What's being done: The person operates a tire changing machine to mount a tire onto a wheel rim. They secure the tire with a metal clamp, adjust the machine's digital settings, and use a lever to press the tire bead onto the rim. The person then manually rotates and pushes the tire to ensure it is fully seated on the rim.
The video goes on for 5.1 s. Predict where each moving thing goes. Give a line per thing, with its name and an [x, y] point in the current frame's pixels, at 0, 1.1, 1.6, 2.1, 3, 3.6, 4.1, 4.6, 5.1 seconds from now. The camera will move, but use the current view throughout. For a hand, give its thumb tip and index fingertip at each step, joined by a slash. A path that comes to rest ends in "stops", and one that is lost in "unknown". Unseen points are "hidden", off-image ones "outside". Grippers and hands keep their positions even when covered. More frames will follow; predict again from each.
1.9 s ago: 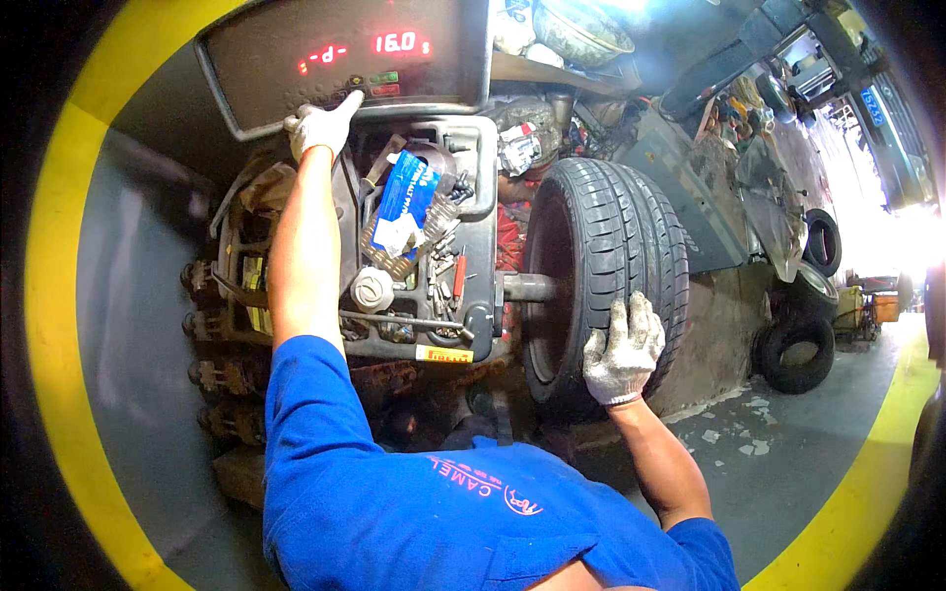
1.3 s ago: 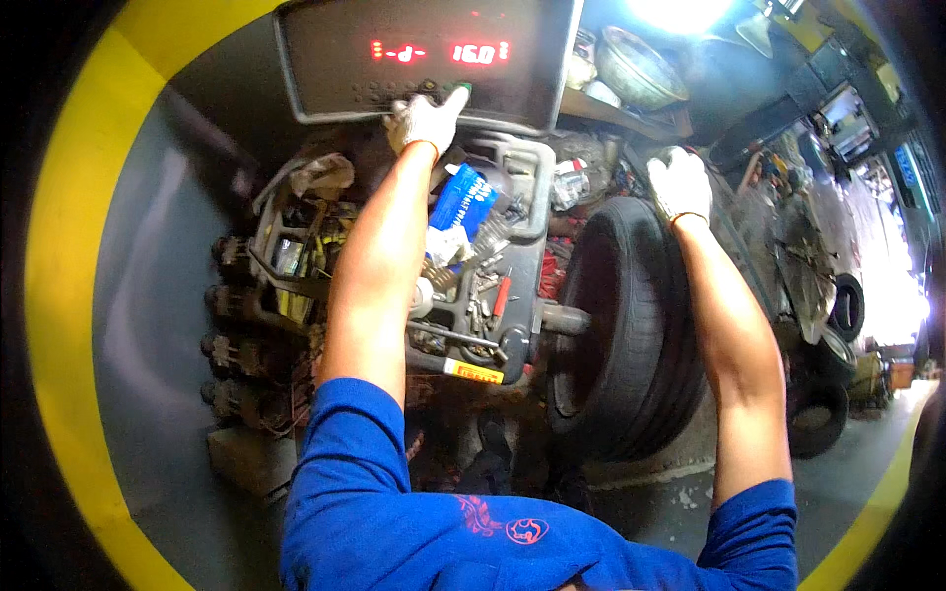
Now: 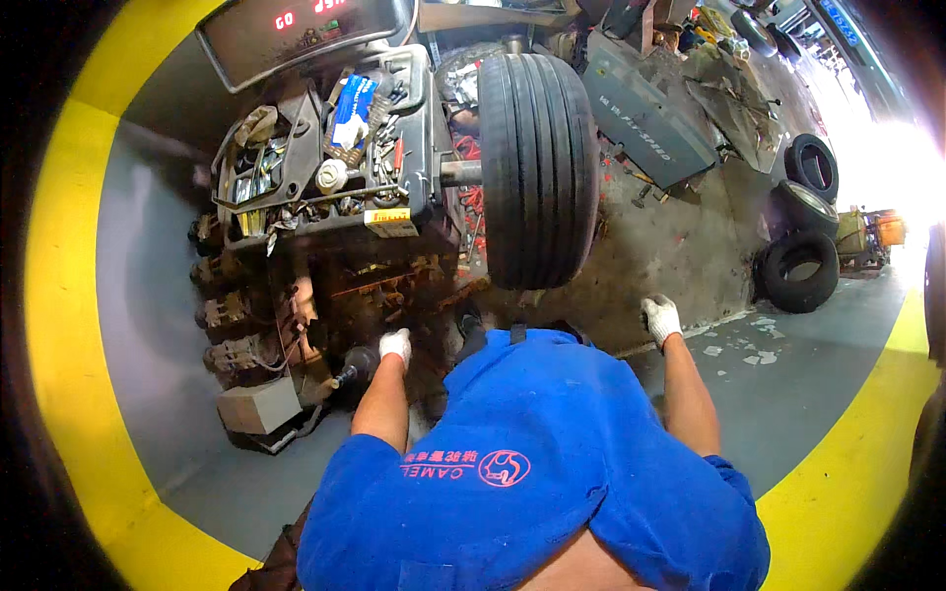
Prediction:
worn tire on white steel rim: [806, 211] [806, 211] [806, 211] [806, 211] [812, 204] [797, 213] [792, 190] [781, 177] [766, 178]
left hand: [411, 327]/[410, 335] [477, 319]/[472, 315] [629, 253]/[616, 255] [786, 191]/[779, 188] [796, 161]/[792, 161] [815, 184]/[812, 183] [824, 180]/[816, 168] [803, 152]/[799, 146] [774, 178]/[771, 180]
right hand: [644, 300]/[642, 302] [652, 367]/[653, 366] [693, 323]/[690, 327] [780, 305]/[776, 307] [833, 234]/[829, 242] [830, 239]/[824, 247] [807, 185]/[805, 190] [806, 164]/[802, 164] [794, 168]/[792, 169]

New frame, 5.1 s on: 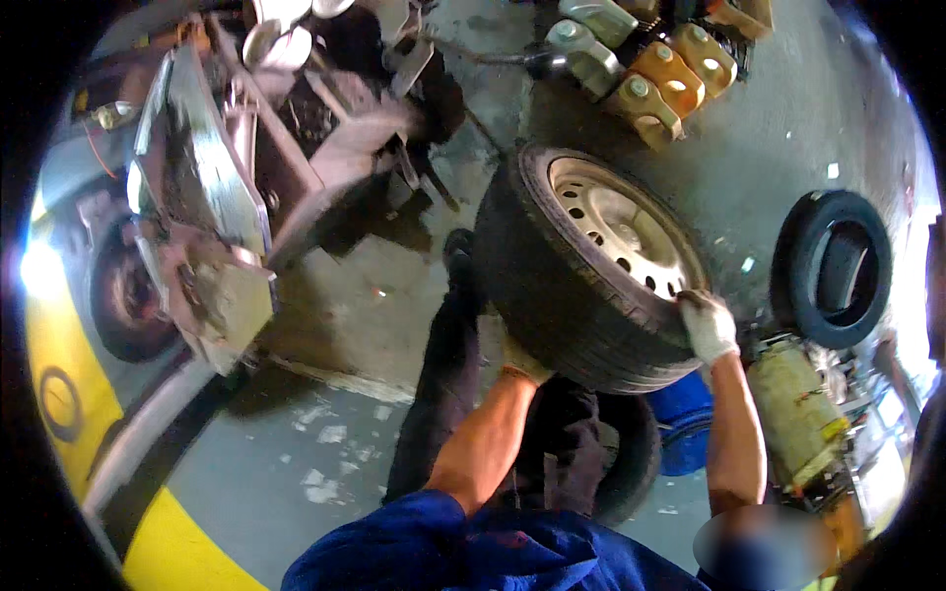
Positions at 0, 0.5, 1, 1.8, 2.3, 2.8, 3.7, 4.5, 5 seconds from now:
worn tire on white steel rim: [591, 269] [546, 243] [453, 211] [508, 156] [444, 135] [429, 148] [411, 137] [465, 194] [473, 185]
bead breaker lever with black knob and metal blade: [466, 53] [466, 53] [466, 53] outside outside outside outside outside outside
left hand: [524, 308]/[544, 298] [455, 273]/[501, 256] [549, 292]/[503, 254] [632, 182]/[581, 134] outside outside [471, 303]/[443, 272] [470, 263]/[393, 241] [486, 277]/[409, 256]
right hand: [678, 303]/[682, 293] [641, 210]/[609, 222] [542, 178]/[551, 169] outside outside unknown

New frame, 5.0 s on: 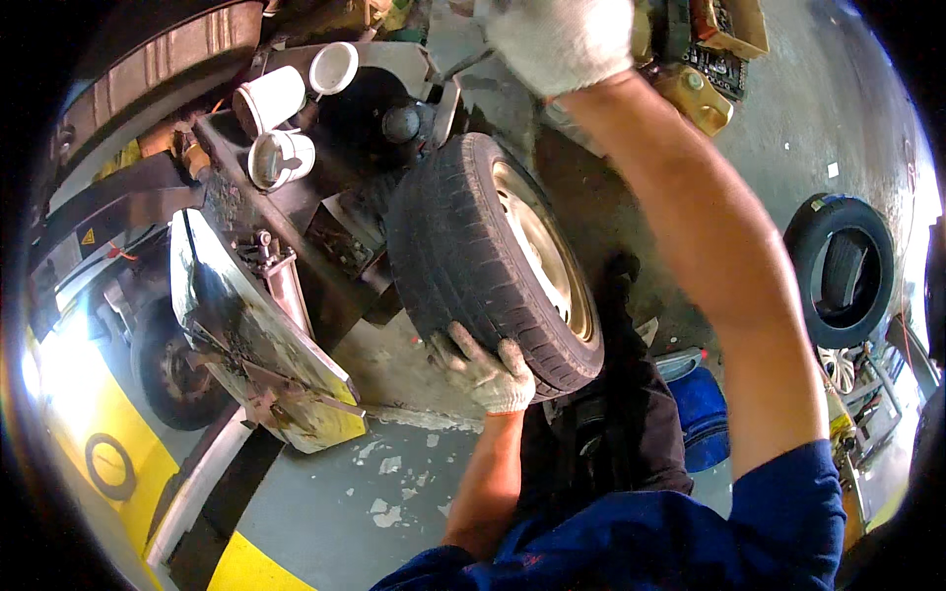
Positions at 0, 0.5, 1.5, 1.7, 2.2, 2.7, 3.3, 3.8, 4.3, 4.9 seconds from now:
worn tire on white steel rim: [495, 266] [465, 224] [440, 234] [454, 224] [469, 222] [475, 224] [469, 228] stops
bead breaker lever with black knob and metal blade: [466, 64] [474, 33] [436, 29] stops
left hand: [509, 338]/[451, 323] [390, 171]/[353, 171] [496, 244]/[447, 205] [493, 249]/[442, 211] [494, 246]/[442, 208] [489, 254]/[440, 215] stops
right hand: outside outside [490, 18]/outside [561, 224]/[566, 220] [549, 284]/[551, 274] [543, 288]/[543, 280] [543, 293]/[543, 285] stops

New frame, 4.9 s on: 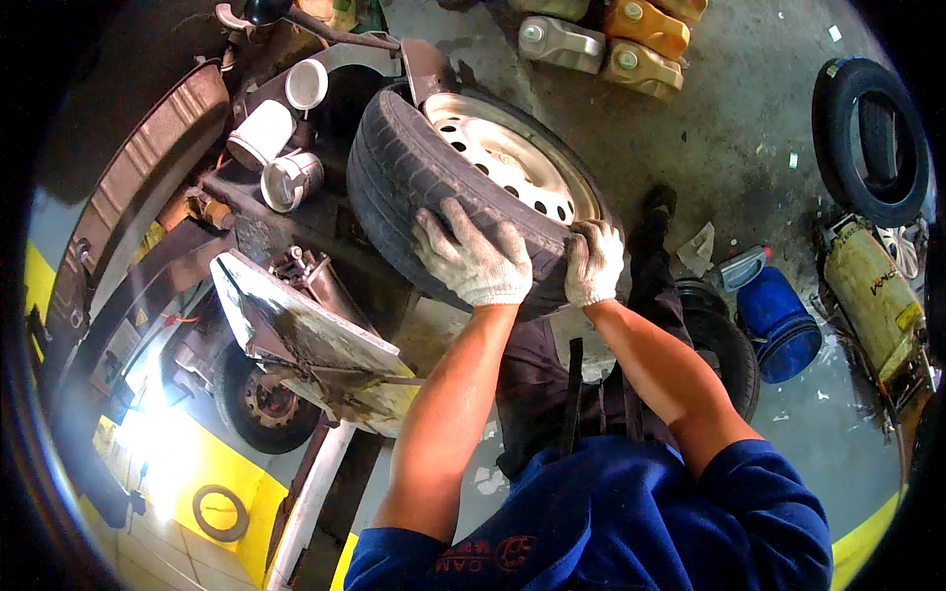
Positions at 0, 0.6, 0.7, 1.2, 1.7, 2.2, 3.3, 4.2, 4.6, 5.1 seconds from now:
worn tire on white steel rim: [480, 198] [482, 199] [483, 198] [484, 197] [473, 207] [450, 223] [461, 188] [457, 218] [481, 204] [487, 230]
bead breaker lever with black knob and metal blade: [352, 37] [352, 37] [352, 37] [352, 37] [352, 37] [352, 37] [352, 36] [407, 81] [410, 62] [417, 31]
left hand: [512, 220]/[446, 198] [508, 220]/[447, 197] [508, 218]/[446, 196] [510, 228]/[452, 201] [507, 236]/[461, 209] [505, 232]/[469, 203] [502, 224]/[460, 196] [472, 250]/[442, 228] [565, 319]/[529, 299] [440, 314]/[443, 290]
right hand: [573, 238]/[574, 228] [576, 239]/[575, 229] [575, 239]/[575, 228] [569, 249]/[572, 237] [568, 257]/[570, 243] [420, 71]/[427, 52] outside outside [572, 197]/[580, 207] [520, 223]/[520, 217]

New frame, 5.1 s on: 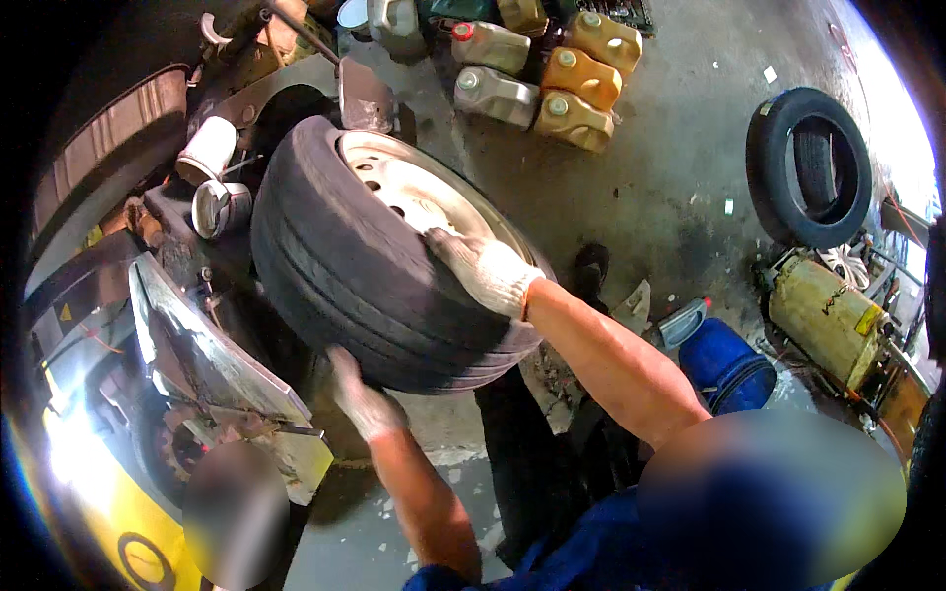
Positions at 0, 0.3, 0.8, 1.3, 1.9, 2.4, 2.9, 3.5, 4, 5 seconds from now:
worn tire on white steel rim: [396, 254] [404, 241] [393, 255] [398, 242] [397, 228] [409, 236] [435, 205] [293, 239] [358, 233] [354, 235]
bead breaker lever with black knob and metal blade: [313, 40] [313, 40] [313, 40] [313, 40] [313, 40] [313, 40] [313, 40] [273, 3] outside [237, 19]
left hand: [337, 348]/[346, 329] [413, 353]/[375, 333] [292, 329]/[310, 305] [365, 365]/[361, 331] [268, 219]/[255, 242] [320, 298]/[311, 306] [368, 197]/[340, 192] [317, 266]/[274, 247] [366, 273]/[310, 246] [377, 264]/[317, 242]
right hand: [430, 240]/[435, 246] [482, 232]/[479, 249] [462, 259]/[455, 262] [484, 259]/[483, 264] [446, 207]/[442, 227] [483, 233]/[475, 243] [500, 223]/[502, 225] [186, 45]/[196, 38] unknown

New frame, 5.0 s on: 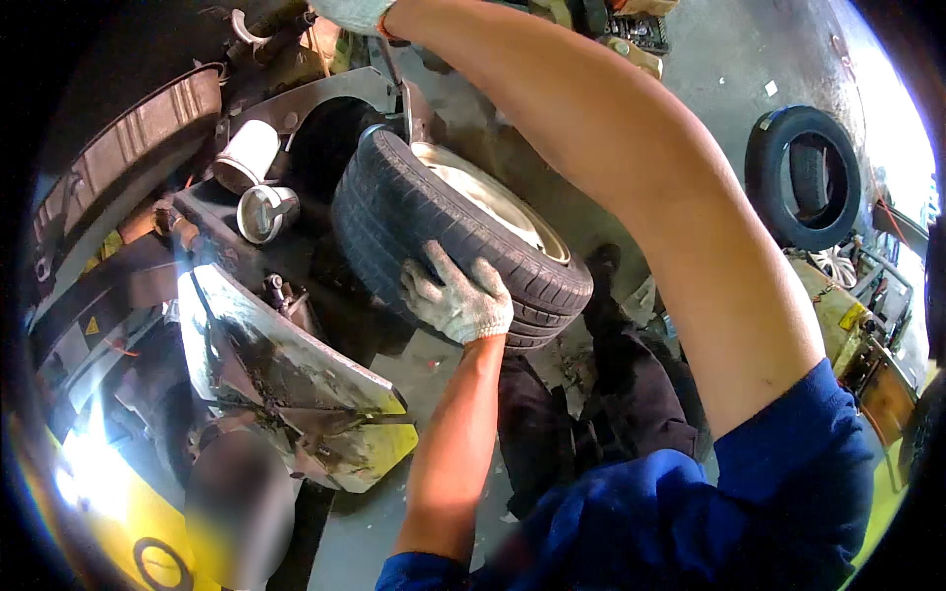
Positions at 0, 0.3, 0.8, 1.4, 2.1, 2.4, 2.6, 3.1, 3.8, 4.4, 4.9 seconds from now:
worn tire on white steel rim: [461, 236] [456, 232] [483, 240] [468, 246] [417, 245] [437, 234] [431, 238] [406, 210] [519, 285] [591, 288] [567, 325]
bead breaker lever with black knob and metal blade: [389, 62] [417, 63] [417, 63] [417, 63] [354, 86] [384, 75] [379, 57] [402, 83] [433, 119] stops
left hand: [481, 257]/[428, 242] [479, 258]/[422, 245] [471, 276]/[416, 258] [471, 272]/[421, 254] [473, 261]/[427, 243] [418, 229]/[416, 251] [383, 221]/[361, 213] [420, 232]/[385, 219] [600, 356]/[569, 348] [623, 330]/[568, 303] [656, 357]/[649, 329]
right hand: outside [536, 193]/[543, 185] [525, 284]/[532, 269] [521, 35]/[509, 36] outside outside outside outside [576, 136]/[582, 115] [669, 334]/[654, 318] [567, 376]/[550, 369]

